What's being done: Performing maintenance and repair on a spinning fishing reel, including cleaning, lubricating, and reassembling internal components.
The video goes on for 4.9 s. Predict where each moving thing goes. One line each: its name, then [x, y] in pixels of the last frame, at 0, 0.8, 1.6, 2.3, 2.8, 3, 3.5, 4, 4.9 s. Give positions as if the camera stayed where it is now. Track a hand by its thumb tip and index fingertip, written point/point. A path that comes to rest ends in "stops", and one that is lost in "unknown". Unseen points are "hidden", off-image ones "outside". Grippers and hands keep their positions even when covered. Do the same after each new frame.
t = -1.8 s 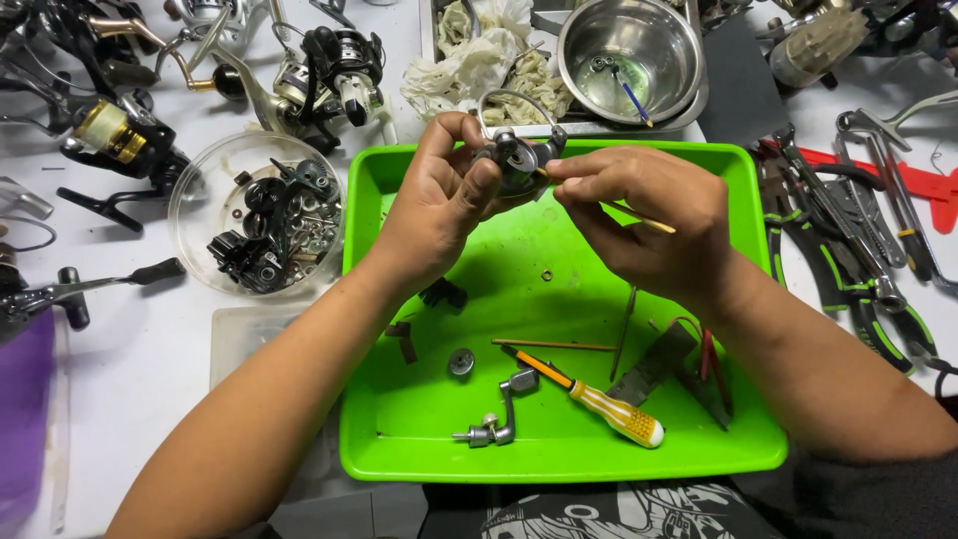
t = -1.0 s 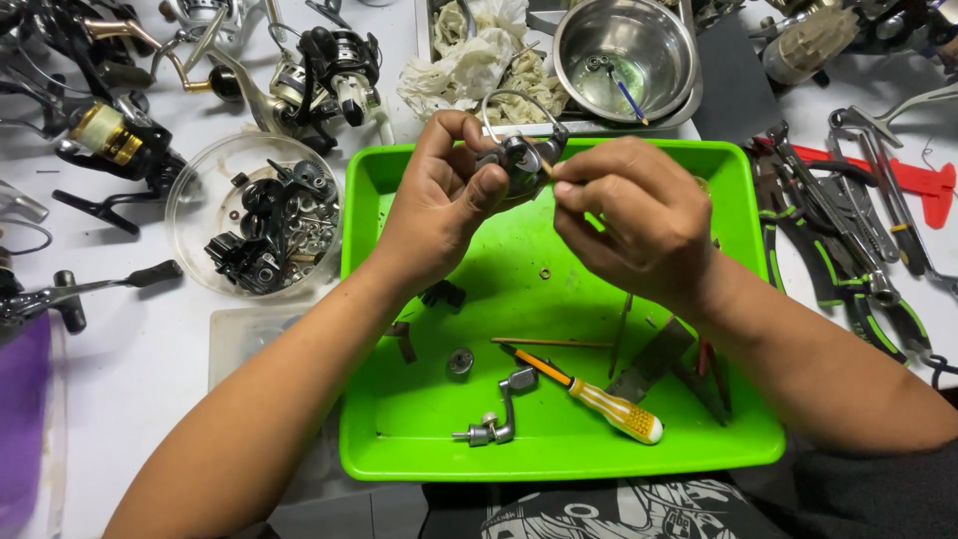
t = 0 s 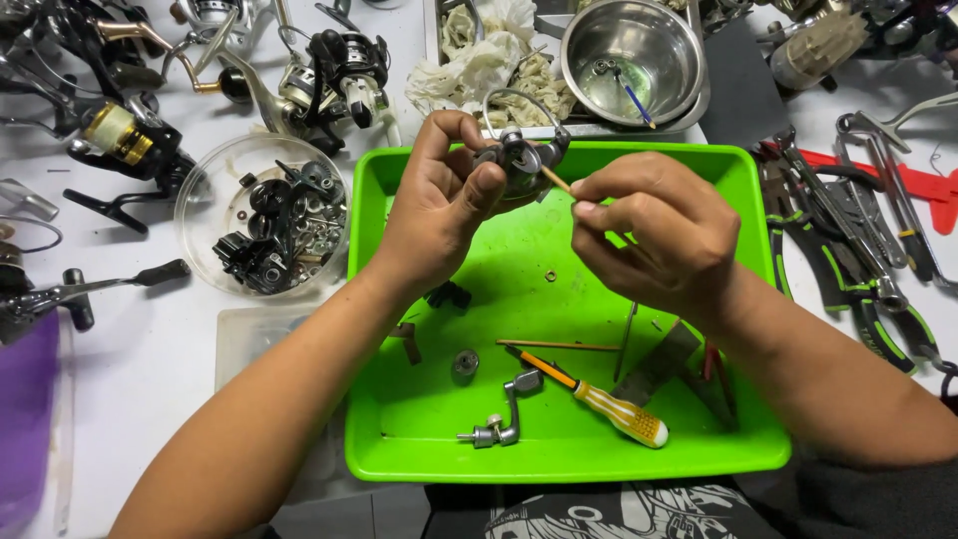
dark spinning reel rotor with wire bail: [519, 165] [522, 167] [526, 167] [530, 168] [533, 171] [532, 170] [533, 173] [540, 175] [544, 185]
thin wooden stick: [605, 220] [610, 220] [611, 221] [612, 222] [609, 225] [610, 225] [611, 221] [616, 223] [625, 223]
left hand: [496, 174]/[482, 149] [501, 180]/[482, 150] [503, 187]/[481, 152] [513, 192]/[484, 156] [519, 200]/[487, 163] [519, 202]/[488, 164] [520, 203]/[492, 163] [522, 205]/[498, 166] [525, 216]/[502, 173]
right hand: [573, 207]/[595, 224] [582, 199]/[605, 226] [579, 206]/[603, 227] [579, 203]/[602, 222] [575, 204]/[597, 222] [576, 199]/[600, 219] [580, 195]/[604, 219] [583, 197]/[609, 216] [595, 192]/[616, 217]

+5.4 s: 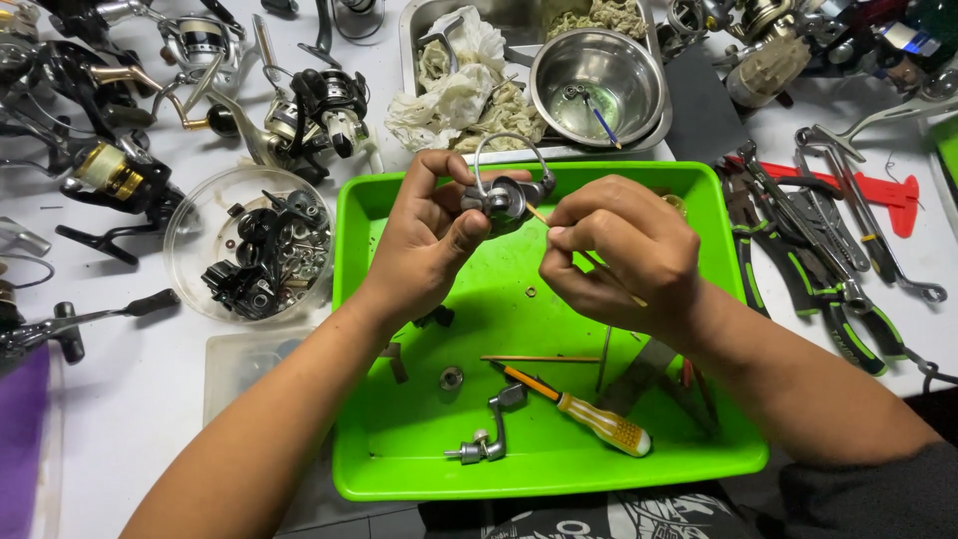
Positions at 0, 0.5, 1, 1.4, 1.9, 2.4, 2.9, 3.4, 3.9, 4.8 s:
dark spinning reel rotor with wire bail: [504, 199] [484, 228] [462, 211] [462, 217] [468, 217] [475, 205] [521, 274] [542, 285] [532, 252] [536, 226]
thin wooden stick: [587, 255] [570, 254] [555, 253] [553, 260] [554, 250] [623, 185] [651, 261] [629, 288] stops
left hand: [478, 220]/[467, 185] [463, 220]/[493, 175] [404, 162]/[476, 165] [421, 204]/[487, 179] [449, 229]/[492, 185] [518, 264]/[496, 160] [548, 343]/[554, 238] [544, 353]/[556, 263] [551, 320]/[548, 220] [541, 281]/[535, 197]
right hand: [553, 223]/[573, 246] [517, 247]/[534, 250] [519, 240]/[535, 250] [514, 255]/[519, 254] [513, 253]/[523, 254] [582, 191]/[572, 185] [603, 281]/[594, 261] [591, 303]/[584, 292] [589, 293]/[594, 285] [598, 284]/[599, 274]

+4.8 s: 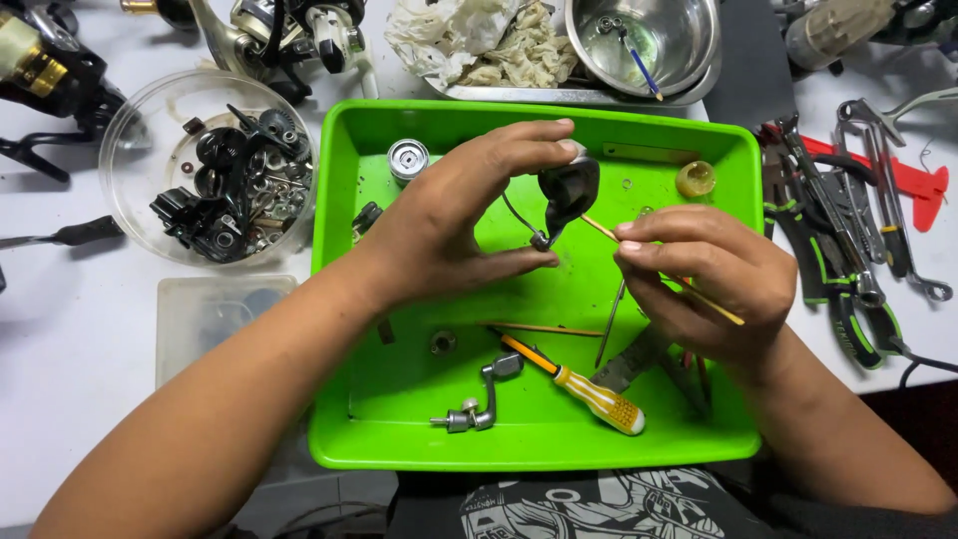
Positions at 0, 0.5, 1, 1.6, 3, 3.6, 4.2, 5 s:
dark spinning reel rotor with wire bail: [566, 190] [573, 195] [574, 210] [569, 213] [552, 217] [546, 216] [552, 238] [553, 243]
thin wooden stick: [662, 269] [643, 276] [644, 273] [626, 272] [621, 270] [615, 268] [605, 274] [614, 275]
left hand: [561, 256]/[572, 156] [564, 260]/[580, 157] [568, 271]/[596, 165] [562, 271]/[604, 174] [566, 282]/[588, 177] [570, 282]/[579, 172] [559, 289]/[586, 200] [551, 281]/[590, 207]
right hand: [623, 264]/[628, 253] [598, 263]/[601, 256] [590, 253]/[598, 250] [585, 265]/[584, 262] [574, 268]/[569, 260] [583, 267]/[577, 256] [570, 268]/[561, 261] [565, 266]/[573, 261]

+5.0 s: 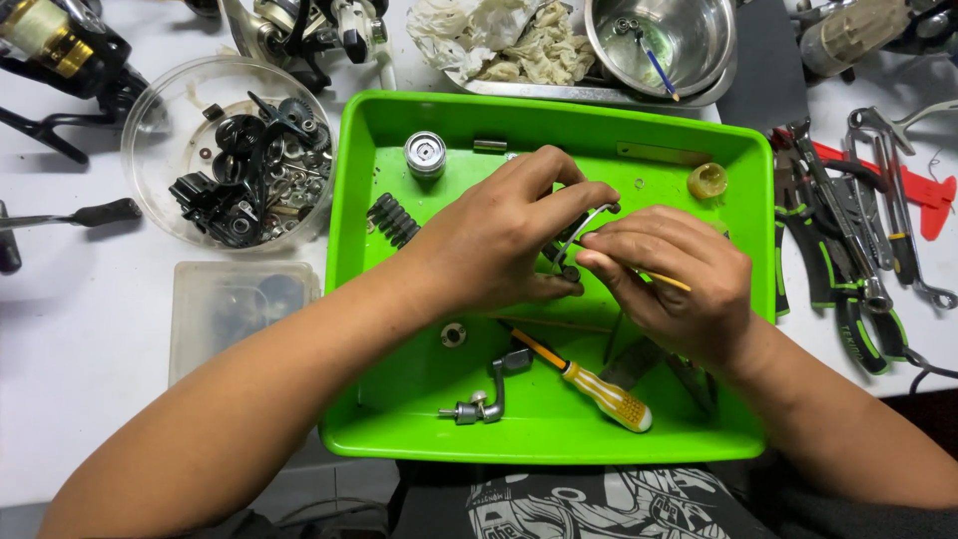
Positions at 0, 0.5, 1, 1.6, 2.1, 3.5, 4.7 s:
thin wooden stick: [630, 265] [634, 279] [631, 283] [623, 294] [624, 282] [623, 274] [657, 259]
left hand: [564, 272]/[607, 199] [573, 284]/[611, 201] [581, 284]/[613, 198] [584, 283]/[610, 203] [583, 282]/[608, 195] [588, 272]/[610, 182] [590, 290]/[605, 178]
right hand: [582, 255]/[589, 250] [585, 263]/[591, 252] [583, 270]/[587, 260] [579, 278]/[583, 264] [580, 275]/[590, 269] [588, 269]/[587, 256] [623, 247]/[626, 240]

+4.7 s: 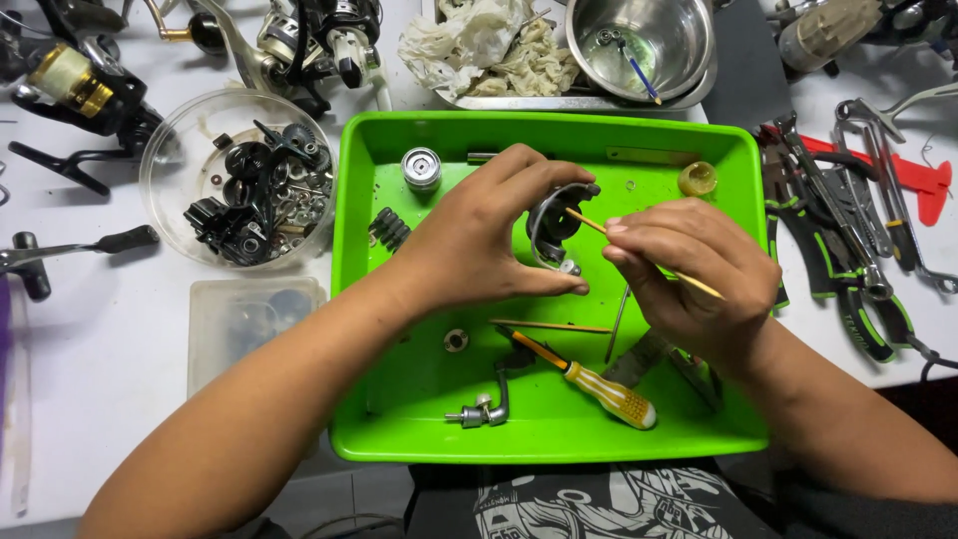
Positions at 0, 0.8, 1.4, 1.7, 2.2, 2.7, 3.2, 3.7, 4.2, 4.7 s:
dark spinning reel rotor with wire bail: [557, 220] [564, 213] [565, 232] [566, 243] [544, 180] [469, 111] [460, 110] [452, 107] [461, 88] [480, 127]
thin wooden stick: [644, 255] [628, 271] [723, 223] [694, 226] [691, 210] [674, 193] [623, 291] [610, 299] [626, 253] [634, 243]
left hand: [583, 289]/[589, 180] [590, 282]/[581, 175] [582, 301]/[589, 189] [578, 309]/[584, 202] [557, 220]/[543, 131] [427, 98]/[452, 87] [370, 64]/[491, 73] [369, 53]/[495, 104] [381, 57]/[502, 136] [413, 72]/[515, 144]
right hand: [610, 245]/[612, 238] [593, 270]/[587, 259] [679, 209]/[682, 204] [648, 220]/[650, 209] [652, 204]/[646, 197] [640, 223]/[631, 193] [601, 300]/[617, 294] [587, 308]/[609, 307] [611, 263]/[617, 255] [620, 249]/[627, 243]

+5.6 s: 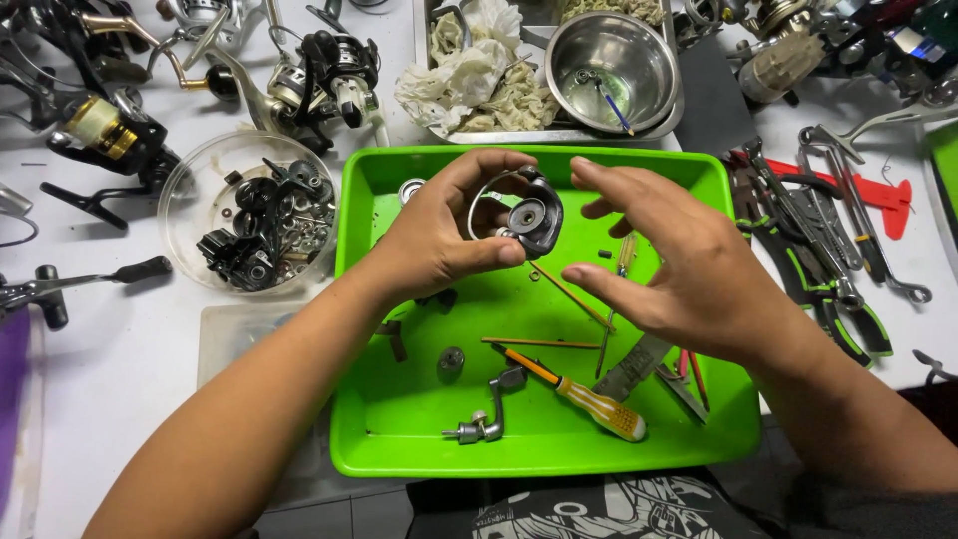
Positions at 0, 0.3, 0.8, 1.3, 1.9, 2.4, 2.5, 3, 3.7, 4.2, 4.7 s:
dark spinning reel rotor with wire bail: [527, 216] [533, 216] [512, 160] [417, 102] [459, 130] [482, 145] [485, 146] [491, 149] [489, 153] [504, 171] [507, 194]
crumpled white tissue: [452, 82] [452, 82] [452, 82] [469, 67] [520, 77] [534, 139] [545, 162] [554, 185] [539, 192] [555, 197] [551, 199]
left hand: [524, 251]/[530, 166] [526, 266]/[534, 168] [510, 216]/[484, 116] [436, 151]/[362, 78] [499, 191]/[439, 90] [526, 221]/[474, 111] [525, 221]/[475, 115] [523, 215]/[478, 111] [518, 209]/[482, 106] [536, 227]/[502, 131] [536, 246]/[501, 133]
right hand: [573, 277]/[576, 162] [559, 270]/[565, 157] [749, 114]/[746, 34] [475, 83]/[457, 52] [573, 91]/[575, 97] [526, 173]/[524, 122] [536, 158]/[538, 144] [539, 154]/[541, 140] [536, 192]/[516, 173] [529, 176]/[538, 161] [524, 171]/[531, 158]

